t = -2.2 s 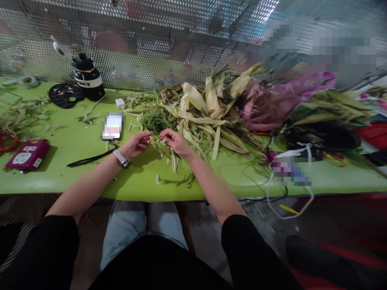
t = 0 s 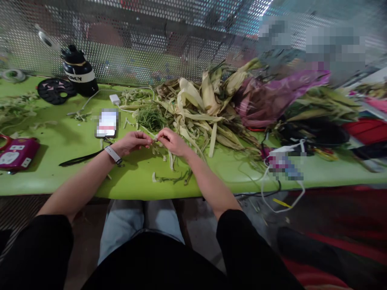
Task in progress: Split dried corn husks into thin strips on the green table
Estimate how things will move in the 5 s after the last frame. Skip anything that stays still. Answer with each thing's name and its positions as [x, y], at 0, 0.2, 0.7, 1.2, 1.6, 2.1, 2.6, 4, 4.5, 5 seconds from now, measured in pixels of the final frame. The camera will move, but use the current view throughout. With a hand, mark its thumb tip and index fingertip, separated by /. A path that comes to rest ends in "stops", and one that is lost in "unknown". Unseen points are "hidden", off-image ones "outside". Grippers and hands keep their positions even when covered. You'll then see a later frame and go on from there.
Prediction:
left hand: [152, 143]/[151, 141] [152, 146]/[151, 142] [157, 146]/[153, 144] [155, 146]/[155, 145] [154, 149]/[155, 147] [154, 149]/[154, 148] [153, 150]/[153, 149] [148, 149]/[147, 141] stops
right hand: [157, 138]/[158, 140] [156, 139]/[157, 141] [153, 141]/[152, 142] [157, 140]/[153, 139] [158, 145]/[153, 141] [156, 145]/[153, 145] [156, 143]/[155, 144] [155, 151]/[151, 148] [152, 147]/[151, 145] [154, 140]/[153, 141]

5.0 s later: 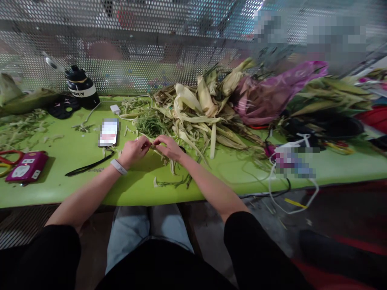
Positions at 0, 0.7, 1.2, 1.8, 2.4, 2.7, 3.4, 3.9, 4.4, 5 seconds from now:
right hand: [154, 146]/[153, 147] [153, 148]/[151, 144] [154, 146]/[154, 144] [155, 145]/[153, 143] [156, 143]/[156, 144] [162, 142]/[161, 144] [162, 144]/[163, 146] [162, 143]/[163, 144] [160, 150]/[161, 151] [161, 151]/[161, 152]

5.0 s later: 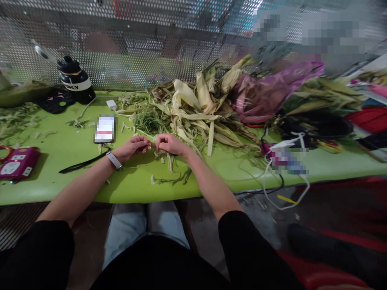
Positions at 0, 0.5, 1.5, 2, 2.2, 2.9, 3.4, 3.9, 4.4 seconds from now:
small pale corn husk piece: [152, 143] [149, 142] [150, 139] [149, 136] [149, 134] [136, 132] [134, 128] stops
black-handled scissors: [173, 151] [173, 151] hidden hidden hidden [173, 148] [175, 142] [161, 134] [159, 132]
left hand: [151, 143]/[149, 145] [147, 140]/[145, 142] [149, 139]/[147, 136] [149, 139]/[148, 137] [151, 142]/[150, 136] [138, 130]/[138, 129] [135, 128]/[136, 129] stops
right hand: [159, 148]/[158, 149] [161, 139]/[157, 135] [147, 147]/[151, 148] [149, 143]/[151, 143] [149, 139]/[150, 141] [174, 150]/[176, 143] [179, 148]/[180, 146] [160, 144]/[167, 137] [160, 142]/[166, 137]

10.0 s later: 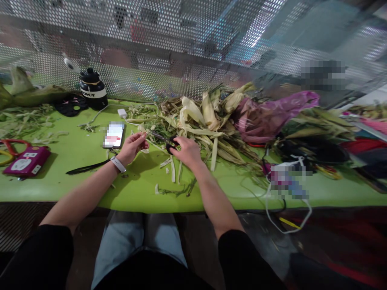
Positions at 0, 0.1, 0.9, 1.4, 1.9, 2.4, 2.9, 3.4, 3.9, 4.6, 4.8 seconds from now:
small pale corn husk piece: [143, 134] [143, 134] [143, 133] [143, 133] [145, 135] [148, 136] [148, 136] [149, 136] [147, 135] [159, 145] [161, 146]
black-handled scissors: [167, 141] [167, 141] [166, 142] [166, 142] [168, 147] [168, 148] [167, 148] [167, 147] [166, 146] [176, 136] [174, 136]
left hand: [146, 137]/[147, 138] [146, 137]/[147, 138] [146, 138]/[147, 139] [147, 137]/[147, 139] [149, 138]/[149, 140] [152, 140]/[152, 142] [152, 141]/[152, 142] [151, 139]/[150, 141] [149, 138]/[149, 140] [157, 146]/[157, 146] [159, 147]/[157, 150]
right hand: [170, 147]/[172, 142] [170, 147]/[171, 142] [169, 148]/[170, 142] [169, 148]/[170, 144] [165, 153]/[169, 152] [163, 154]/[170, 154] [163, 155]/[170, 154] [162, 153]/[171, 153] [160, 152]/[170, 153] [164, 145]/[171, 141] [164, 146]/[171, 142]

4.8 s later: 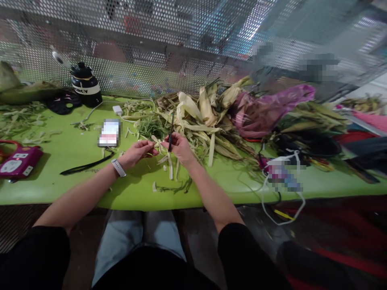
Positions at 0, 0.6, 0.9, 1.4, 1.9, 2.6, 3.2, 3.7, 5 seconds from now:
small pale corn husk piece: [158, 143] [159, 145] [161, 143] [160, 145] [135, 126] [142, 130] [145, 132] [146, 132] [141, 130]
black-handled scissors: [171, 133] [179, 130] [173, 135] [172, 134] [169, 141] [159, 148] [160, 145] [162, 146] [154, 153]
left hand: [156, 145]/[154, 148] [147, 138]/[146, 134] [158, 144]/[157, 140] [158, 148]/[160, 150] [141, 132]/[135, 124] [145, 136]/[142, 138] [149, 138]/[145, 141] [147, 138]/[144, 140] [147, 137]/[140, 139]
right hand: [161, 143]/[168, 139] [168, 138]/[174, 135] [164, 141]/[170, 137] [163, 142]/[169, 138] [162, 146]/[166, 147] [154, 148]/[155, 156] [154, 148]/[159, 154] [155, 147]/[158, 153] [153, 155]/[155, 164]

